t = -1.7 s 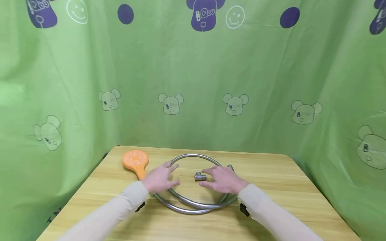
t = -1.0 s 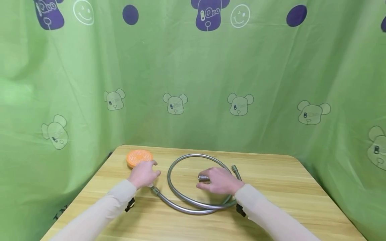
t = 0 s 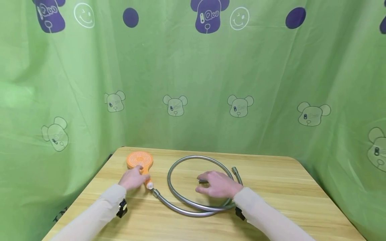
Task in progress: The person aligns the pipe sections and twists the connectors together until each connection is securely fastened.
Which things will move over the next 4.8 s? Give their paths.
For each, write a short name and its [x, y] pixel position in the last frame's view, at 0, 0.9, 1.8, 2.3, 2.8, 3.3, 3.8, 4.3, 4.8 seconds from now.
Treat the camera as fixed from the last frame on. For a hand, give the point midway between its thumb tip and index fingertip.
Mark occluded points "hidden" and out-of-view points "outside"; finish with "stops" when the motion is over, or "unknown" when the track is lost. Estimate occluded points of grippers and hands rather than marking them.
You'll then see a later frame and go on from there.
right hand: [206, 182] [204, 184] [199, 184] [193, 183] [186, 185] [180, 188] [175, 192] [172, 195] [174, 201]

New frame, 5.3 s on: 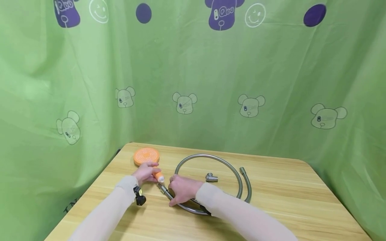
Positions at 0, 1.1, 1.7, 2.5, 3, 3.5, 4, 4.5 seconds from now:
orange shower head: [148, 159] [142, 151] [140, 149] [135, 147] [133, 147] [133, 146] [133, 143] [132, 142]
left hand: [170, 167] [165, 160] [163, 159] [159, 156] [157, 156] [158, 155] [159, 153] [159, 152]
right hand: [181, 199] [180, 199] [181, 197] [177, 189] [175, 184] [173, 178] [171, 174] [171, 171]

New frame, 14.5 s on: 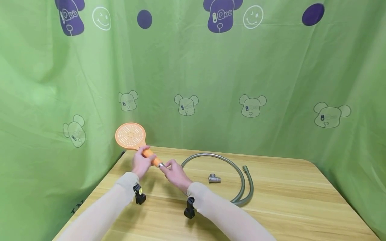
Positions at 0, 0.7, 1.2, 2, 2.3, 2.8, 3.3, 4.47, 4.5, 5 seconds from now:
orange shower head: [133, 141] [133, 140] [132, 140] [132, 140] [133, 139] [134, 142] [134, 145] [136, 151] [136, 151] [137, 155]
left hand: [163, 150] [163, 150] [163, 150] [164, 150] [163, 149] [163, 151] [161, 154] [161, 159] [161, 159] [161, 162]
right hand: [172, 166] [172, 168] [172, 167] [172, 167] [171, 167] [172, 169] [178, 168] [208, 167] [209, 167] [214, 168]

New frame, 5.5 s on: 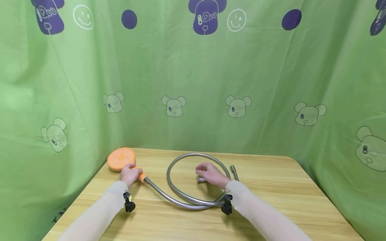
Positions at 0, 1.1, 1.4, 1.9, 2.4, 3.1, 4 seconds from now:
left hand: [149, 168] [149, 169] [148, 170] [155, 163] [176, 162] [198, 162] [210, 169]
right hand: [205, 170] [206, 169] [209, 169] [213, 168] [217, 168] [225, 167] [236, 170]

